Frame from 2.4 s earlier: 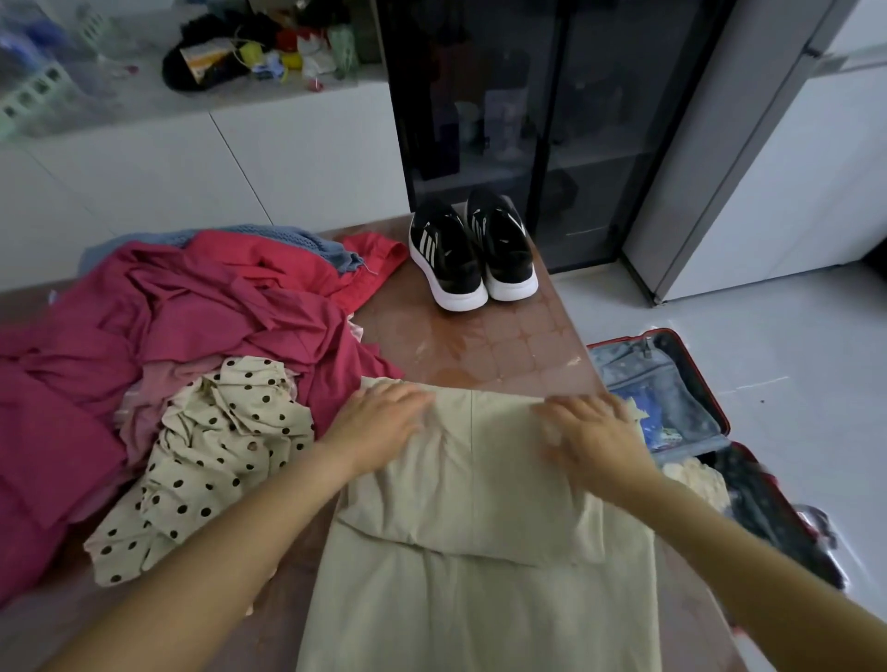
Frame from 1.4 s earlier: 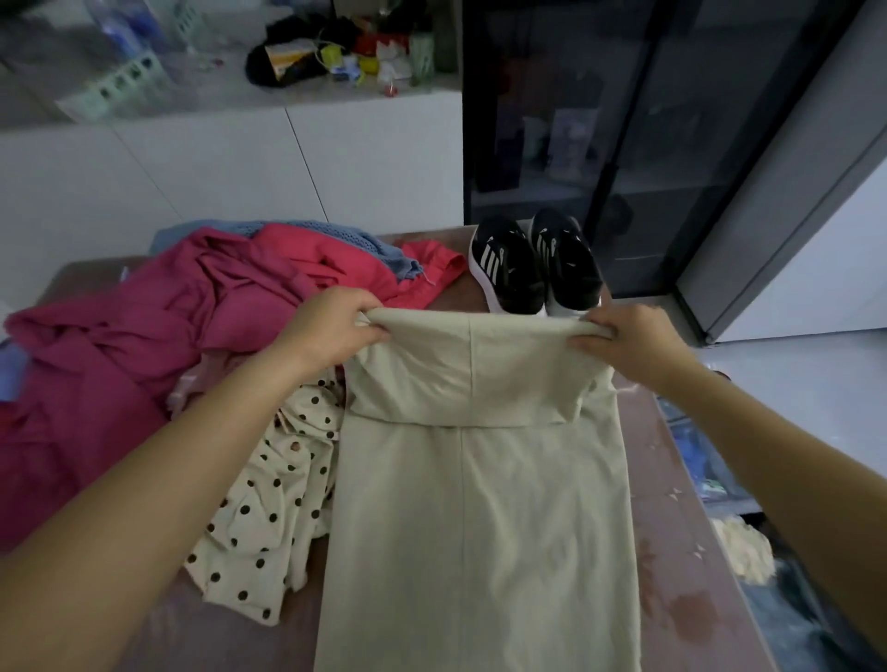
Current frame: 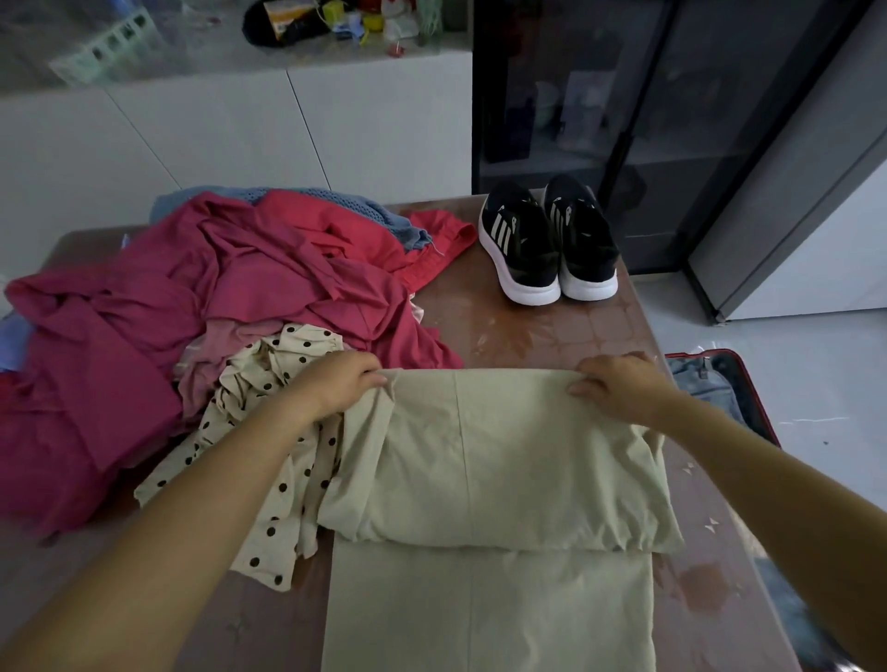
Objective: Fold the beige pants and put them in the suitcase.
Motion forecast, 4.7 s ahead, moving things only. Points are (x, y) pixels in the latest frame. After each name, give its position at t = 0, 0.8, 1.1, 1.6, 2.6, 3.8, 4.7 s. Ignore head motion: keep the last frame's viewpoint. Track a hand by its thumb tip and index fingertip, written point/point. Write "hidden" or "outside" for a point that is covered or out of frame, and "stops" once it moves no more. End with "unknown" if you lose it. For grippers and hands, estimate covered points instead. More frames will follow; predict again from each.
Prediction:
beige pants: (492, 513) (492, 460) (490, 539) (500, 588) (511, 588) (515, 573) (517, 546)
left hand: (384, 375)/(371, 386) (397, 329)/(375, 324) (355, 477)/(389, 425) outside/(372, 620) (400, 454)/(396, 425) (402, 629)/(370, 554) (383, 542)/(317, 510)
right hand: (569, 380)/(585, 386) (581, 326)/(580, 305) (632, 458)/(622, 436) outside/(586, 650) (571, 479)/(580, 464) outside/(537, 586) (660, 510)/(708, 474)

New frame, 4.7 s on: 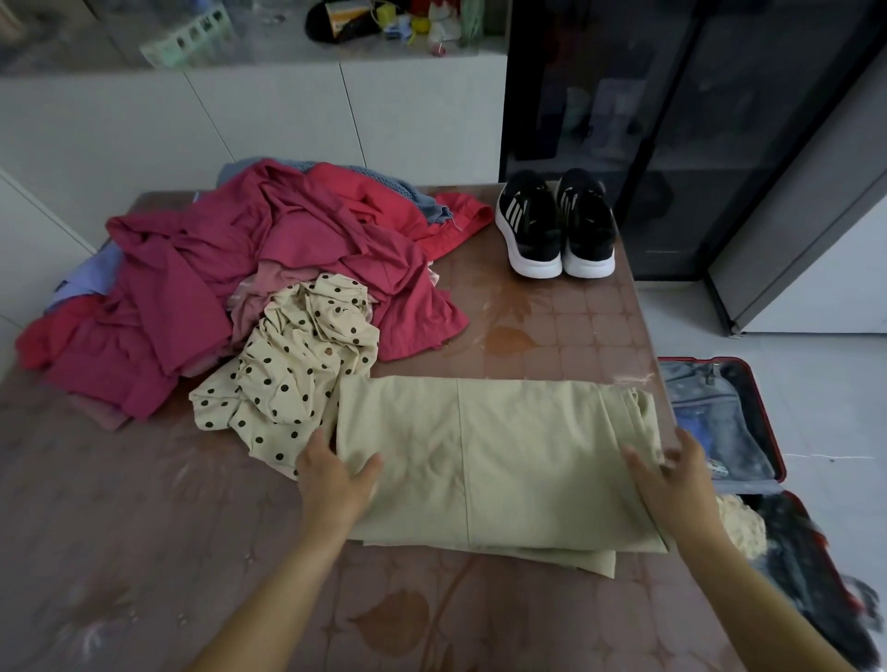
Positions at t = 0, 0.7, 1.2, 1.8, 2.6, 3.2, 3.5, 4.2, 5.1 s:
beige pants: (496, 468) (486, 470) (477, 467) (644, 501) (850, 664) (709, 585) (674, 570) (675, 571) (723, 570)
left hand: (385, 453)/(333, 425) (420, 471)/(383, 410) (445, 477)/(408, 425) (594, 510)/(536, 447) (806, 652)/(744, 589) (680, 582)/(658, 549) (644, 572)/(625, 544) (666, 582)/(640, 555) (701, 551)/(695, 549)
right hand: (621, 448)/(671, 427) (560, 465)/(621, 415) (533, 475)/(540, 430) (692, 497)/(694, 457) outside/(873, 637) (730, 587)/(735, 585) (698, 575)/(698, 564) (700, 604)/(683, 573) (751, 575)/(723, 547)

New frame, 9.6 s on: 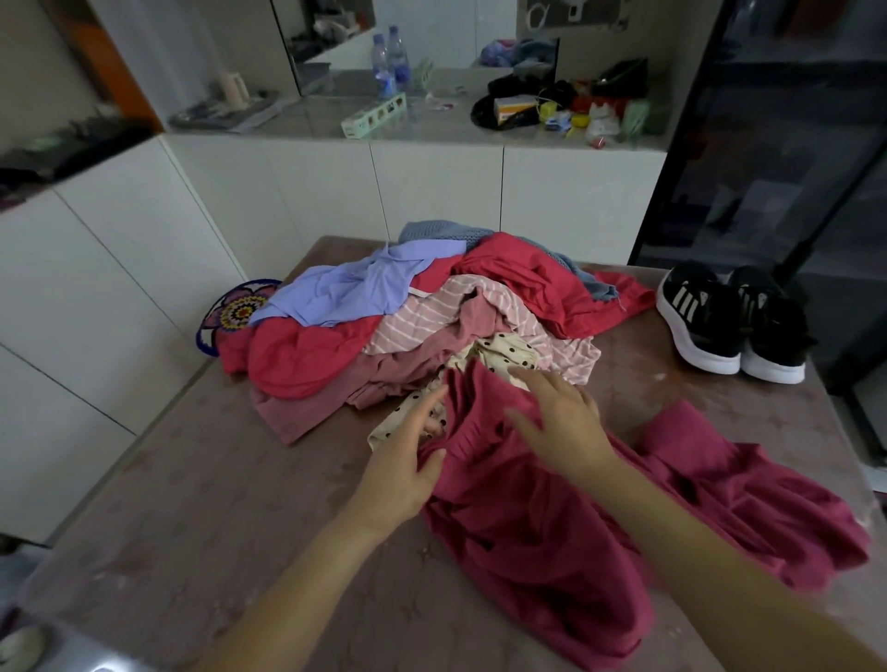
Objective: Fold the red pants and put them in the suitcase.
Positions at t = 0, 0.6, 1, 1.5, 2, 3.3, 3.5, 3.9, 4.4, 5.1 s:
dark red pants: (568, 513) (562, 530) (582, 530) (592, 565) outside outside outside outside outside outside
left hand: (443, 450)/(448, 384) (399, 470)/(441, 442) (489, 445)/(502, 436) (517, 534)/(533, 515) outside (549, 667)/outside (554, 667)/outside outside (563, 665)/(542, 645) outside
right hand: (509, 410)/(510, 365) (609, 484)/(582, 463) (668, 484)/(662, 470) (600, 565)/(600, 549) outside outside outside outside outside unknown

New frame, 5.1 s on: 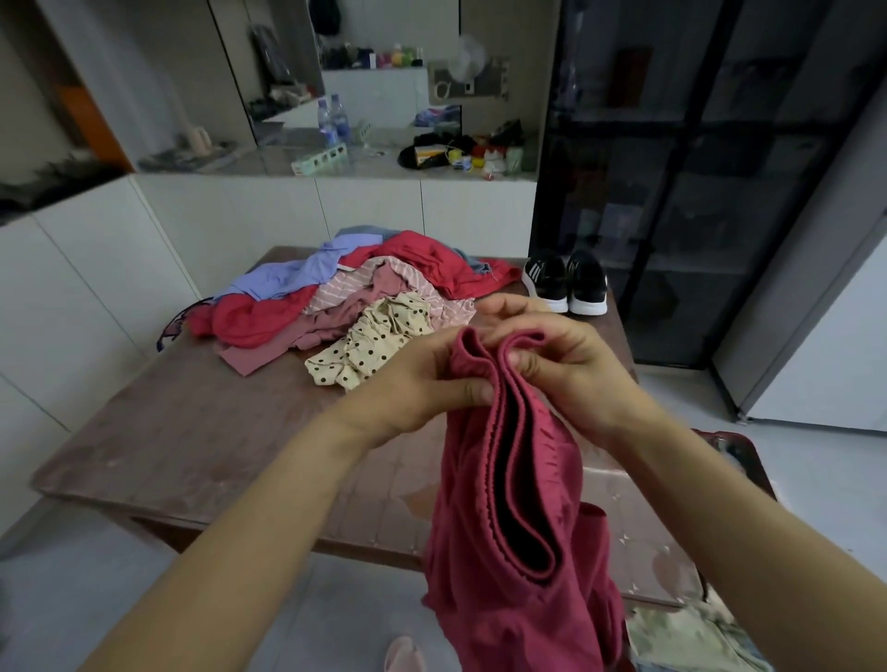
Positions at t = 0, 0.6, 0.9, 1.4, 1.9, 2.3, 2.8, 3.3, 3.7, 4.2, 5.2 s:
dark red pants: (513, 533) (478, 508) (470, 515) (507, 488) (555, 459) (566, 382) (530, 330) (515, 318) (521, 302) (413, 331) (490, 328)
left hand: (492, 395)/(507, 356) (465, 348)/(459, 318) (467, 344)/(451, 324) (508, 367)/(467, 319) (490, 380)/(478, 357) (458, 329)/(466, 318) (429, 292)/(401, 243) (408, 399)/(403, 396) (374, 418)/(375, 428) (262, 322)/(264, 324) (471, 298)/(466, 281)
right hand: (499, 352)/(481, 330) (572, 577)/(533, 545) (537, 597)/(516, 519) (507, 343)/(512, 326) (518, 269)/(524, 264) (552, 95)/(545, 94) outside outside outside (617, 89)/(631, 83) (550, 210)/(558, 205)

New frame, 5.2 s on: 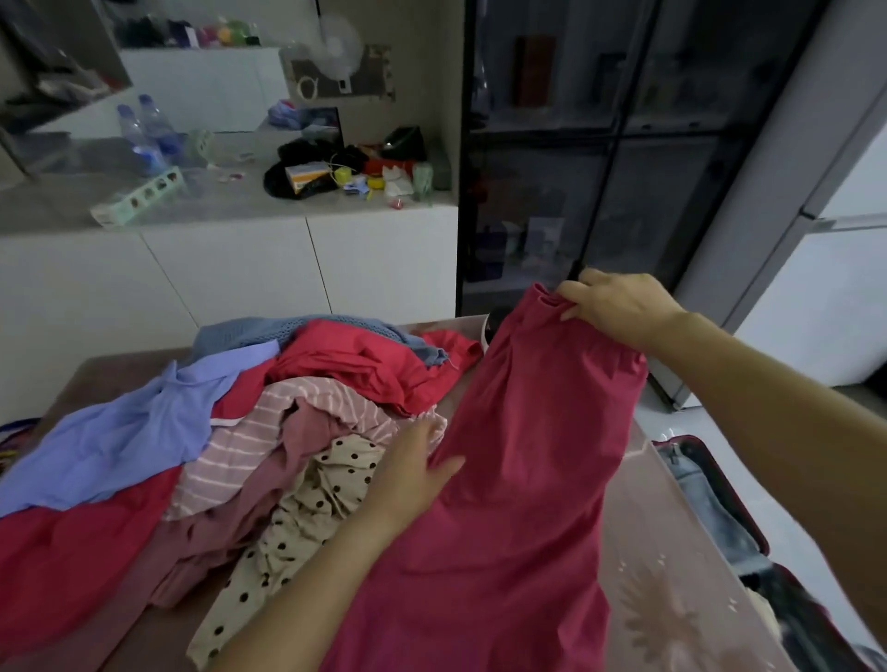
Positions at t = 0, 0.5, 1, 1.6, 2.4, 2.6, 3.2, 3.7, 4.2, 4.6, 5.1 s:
dark red pants: (506, 506) (499, 513) (499, 523) (486, 551) (488, 580) (478, 631) (452, 658) (523, 577) (549, 653) outside outside
left hand: (462, 459)/(442, 421) (519, 352)/(513, 340) (497, 387)/(500, 371) (483, 428)/(491, 394) (442, 453)/(450, 441) (373, 608)/(405, 564) (418, 495)/(421, 490) (455, 381)/(452, 381) (437, 534)/(451, 520) outside (456, 567)/(450, 536)
right hand: (557, 306)/(560, 290) (557, 384)/(575, 359) (578, 415)/(581, 393) (564, 447)/(568, 431) (601, 508)/(598, 496) (572, 646)/(571, 605) (558, 554)/(568, 558) (613, 429)/(617, 434) (640, 532)/(643, 523) outside (620, 596)/(616, 543)

